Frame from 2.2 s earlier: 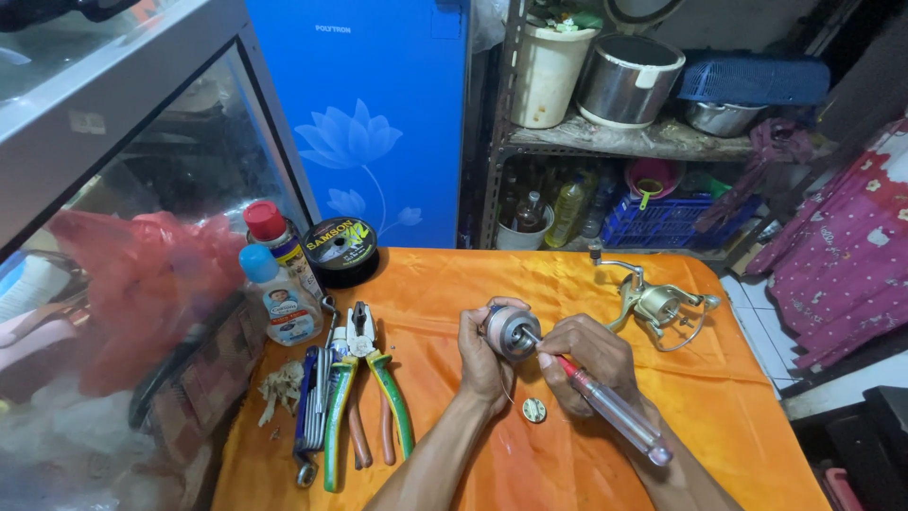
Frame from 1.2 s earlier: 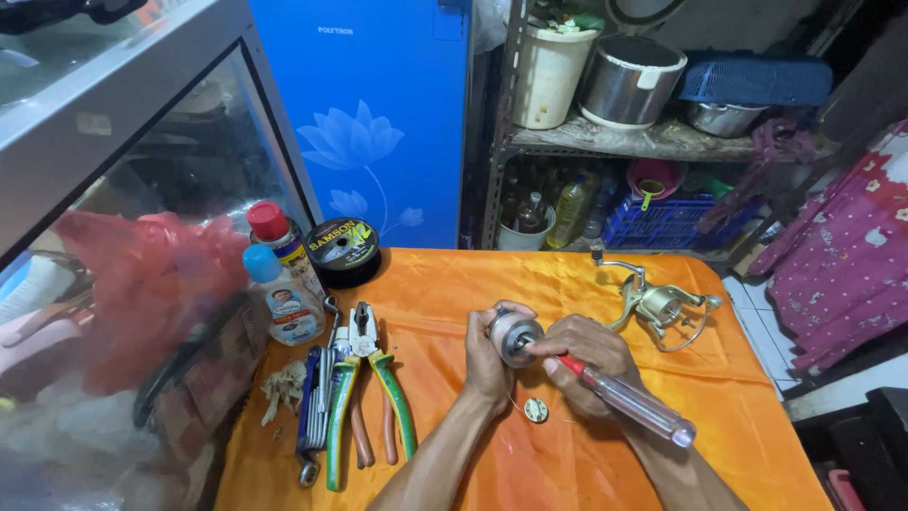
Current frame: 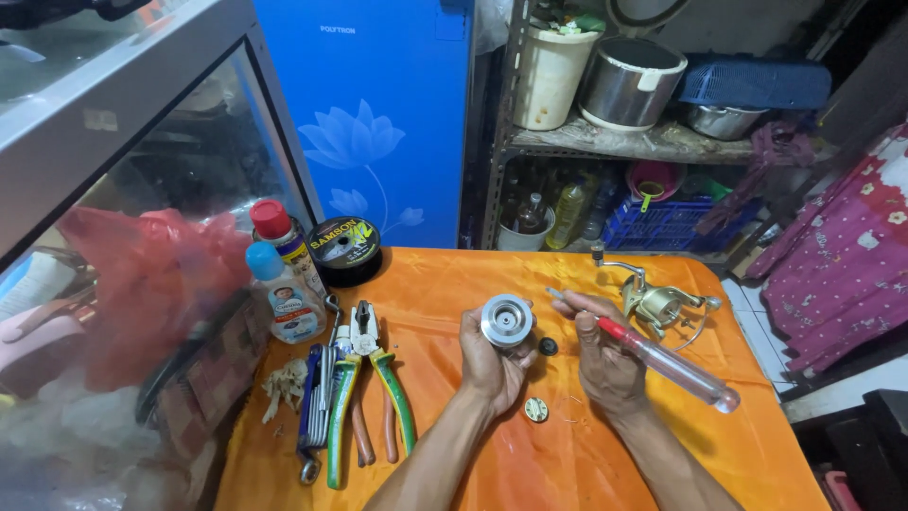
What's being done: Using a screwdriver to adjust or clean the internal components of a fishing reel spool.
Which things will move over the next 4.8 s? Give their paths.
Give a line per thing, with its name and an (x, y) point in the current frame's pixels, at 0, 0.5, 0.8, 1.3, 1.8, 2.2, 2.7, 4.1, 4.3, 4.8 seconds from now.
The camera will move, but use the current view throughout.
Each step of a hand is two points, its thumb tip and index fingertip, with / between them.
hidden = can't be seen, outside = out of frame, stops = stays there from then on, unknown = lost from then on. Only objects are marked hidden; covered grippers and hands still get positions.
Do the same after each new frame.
silver fishing reel spool: (506, 321) (515, 325) (515, 325) (520, 322) (525, 325) (522, 324) (525, 326) (498, 322) stops
clear and red screwdriver: (645, 351) (622, 353) (608, 353) (611, 331) (613, 342) (627, 356) (619, 351) (649, 303) (650, 301) (638, 343)
left hand: (487, 306)/(531, 303) (489, 304)/(524, 313) (487, 308)/(511, 320) (498, 302)/(524, 313) (506, 300)/(538, 328) (500, 302)/(538, 331) (506, 304)/(532, 327) (479, 303)/(544, 289) (477, 304)/(540, 288) (474, 305)/(537, 287)
right hand: (580, 313)/(567, 296) (546, 324)/(542, 322) (546, 332)/(538, 324) (548, 329)/(545, 322) (550, 326)/(543, 328) (554, 326)/(552, 326) (554, 330)/(558, 335) (571, 299)/(577, 297) (571, 299)/(577, 298) (562, 312)/(571, 301)

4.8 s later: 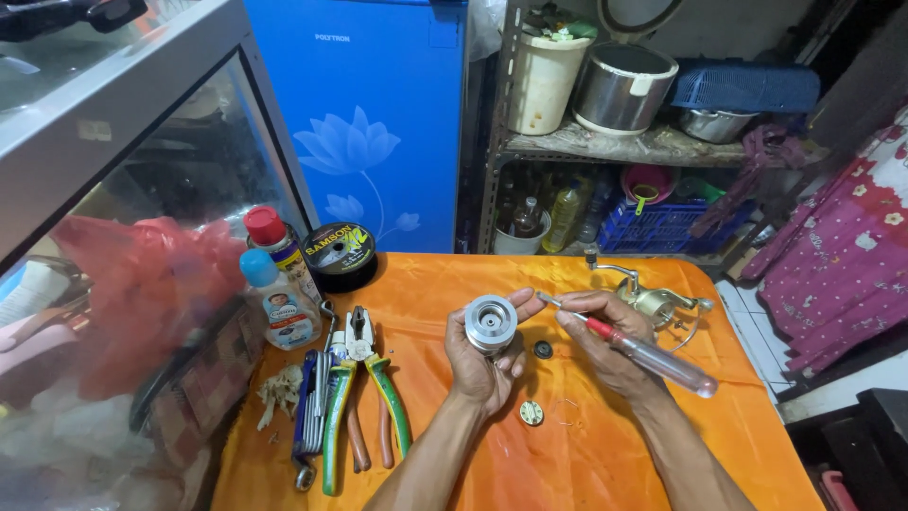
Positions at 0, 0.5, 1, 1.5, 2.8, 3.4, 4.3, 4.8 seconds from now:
silver fishing reel spool: (491, 324) (485, 321) (494, 329) (489, 323) (504, 327) (510, 333) (517, 335) (518, 332)
clear and red screwdriver: (630, 345) (634, 346) (625, 354) (628, 352) (637, 346) (608, 341) (642, 332) (627, 339)
left hand: (467, 309)/(530, 290) (461, 308)/(520, 288) (469, 306)/(536, 296) (464, 307)/(523, 285) (479, 304)/(507, 319) (493, 305)/(516, 308) (500, 307)/(547, 334) (498, 309)/(531, 327)
right hand: (554, 315)/(563, 303) (561, 323)/(567, 314) (553, 326)/(554, 316) (556, 325)/(560, 314) (557, 323)/(554, 311) (543, 337)/(542, 334) (560, 325)/(561, 321) (550, 330)/(550, 328)

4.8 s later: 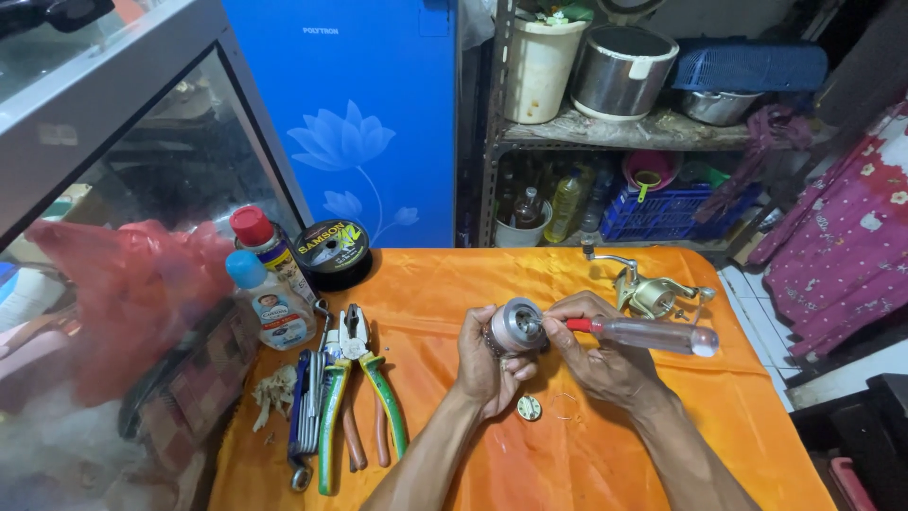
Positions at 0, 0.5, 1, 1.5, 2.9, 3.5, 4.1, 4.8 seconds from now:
left hand: (494, 303)/(528, 321) (490, 297)/(533, 327) (489, 304)/(545, 319) (480, 291)/(541, 317) (488, 301)/(528, 317) (492, 299)/(518, 307) (481, 297)/(537, 327) (478, 295)/(524, 303)

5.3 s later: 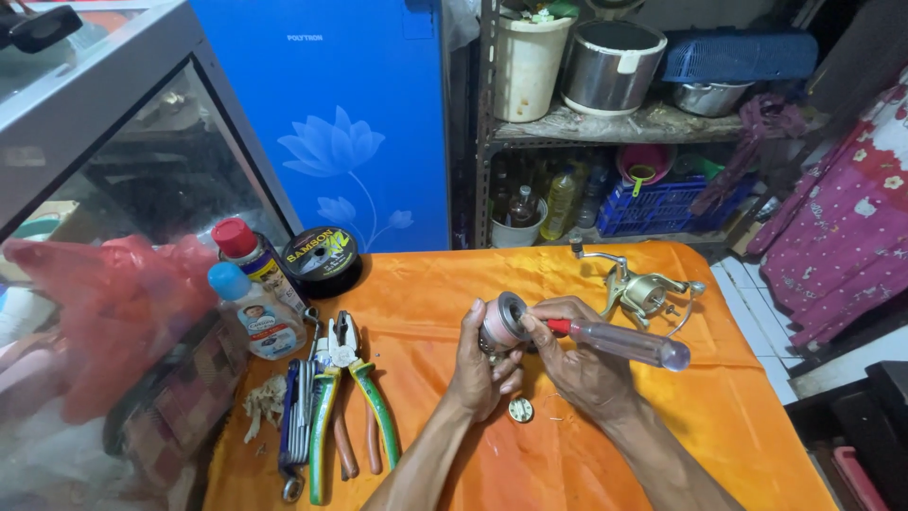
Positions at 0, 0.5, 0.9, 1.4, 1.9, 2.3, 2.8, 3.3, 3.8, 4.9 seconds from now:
silver fishing reel spool: (504, 322) (457, 310) (447, 313) (432, 311) (437, 312) (430, 313) (474, 329) (486, 329) (490, 333) (486, 340)
clear and red screwdriver: (604, 338) (616, 338) (539, 414) (566, 403) (578, 316) (591, 316) (637, 326) (611, 355) (591, 380) (624, 318)
left hand: (480, 301)/(526, 337) (424, 300)/(475, 308) (415, 302)/(471, 311) (405, 303)/(455, 304) (408, 302)/(459, 295) (400, 307)/(454, 298) (444, 303)/(493, 329) (458, 305)/(498, 329) (466, 308)/(491, 326) (456, 309)/(501, 326)
right hand: (530, 325)/(528, 321) (531, 330)/(531, 323) (498, 369)/(488, 361) (500, 370)/(495, 366) (515, 329)/(513, 331) (525, 320)/(521, 320) (563, 309)/(558, 306) (531, 332)/(526, 324) (515, 348)/(510, 341) (555, 319)/(538, 318)

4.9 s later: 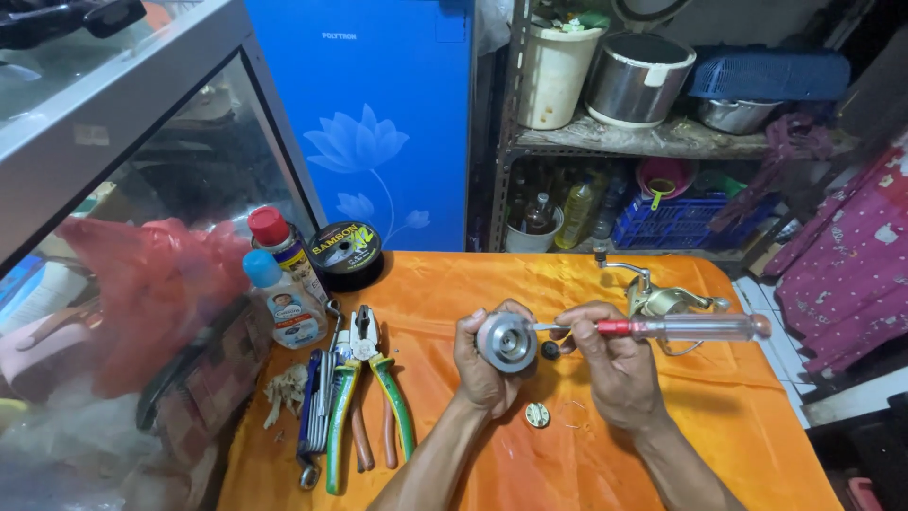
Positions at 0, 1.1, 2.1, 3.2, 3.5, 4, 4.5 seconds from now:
silver fishing reel spool: (508, 342) (500, 340) (524, 338) (527, 339) (524, 340) (531, 338) (520, 344)
clear and red screwdriver: (650, 328) (614, 349) (629, 338) (647, 375) (673, 371) (679, 378) (633, 387)
left hand: (479, 309)/(523, 329) (480, 321)/(502, 322) (514, 303)/(542, 349) (517, 303)/(536, 357) (509, 303)/(552, 349) (504, 320)/(557, 318) (507, 301)/(546, 334)
right hand: (579, 324)/(561, 323) (533, 346)/(534, 355) (552, 337)/(534, 309) (557, 343)/(546, 329) (567, 333)/(552, 327) (582, 336)/(560, 337) (549, 347)/(545, 352)

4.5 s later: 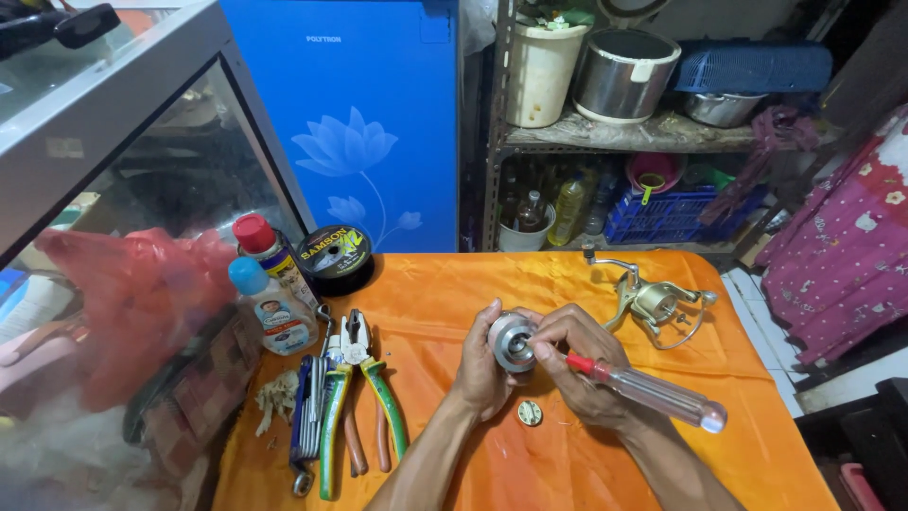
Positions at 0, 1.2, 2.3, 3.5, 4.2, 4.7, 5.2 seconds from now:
silver fishing reel spool: (512, 342) (511, 341) (529, 334) (531, 339) (532, 338) (498, 321) (489, 325)
clear and red screwdriver: (624, 382) (634, 357) (588, 270) (668, 288) (651, 293) (651, 330) (589, 400)
left hand: (499, 300)/(538, 331) (494, 298)/(535, 326) (563, 343)/(521, 299) (563, 347)/(526, 302) (564, 348)/(526, 304) (483, 303)/(499, 291) (468, 297)/(520, 320)
right hand: (540, 344)/(537, 349) (538, 340)/(530, 339) (566, 297)/(547, 297) (640, 283)/(608, 292) (616, 285)/(588, 287) (604, 304)/(594, 297) (536, 368)/(525, 355)

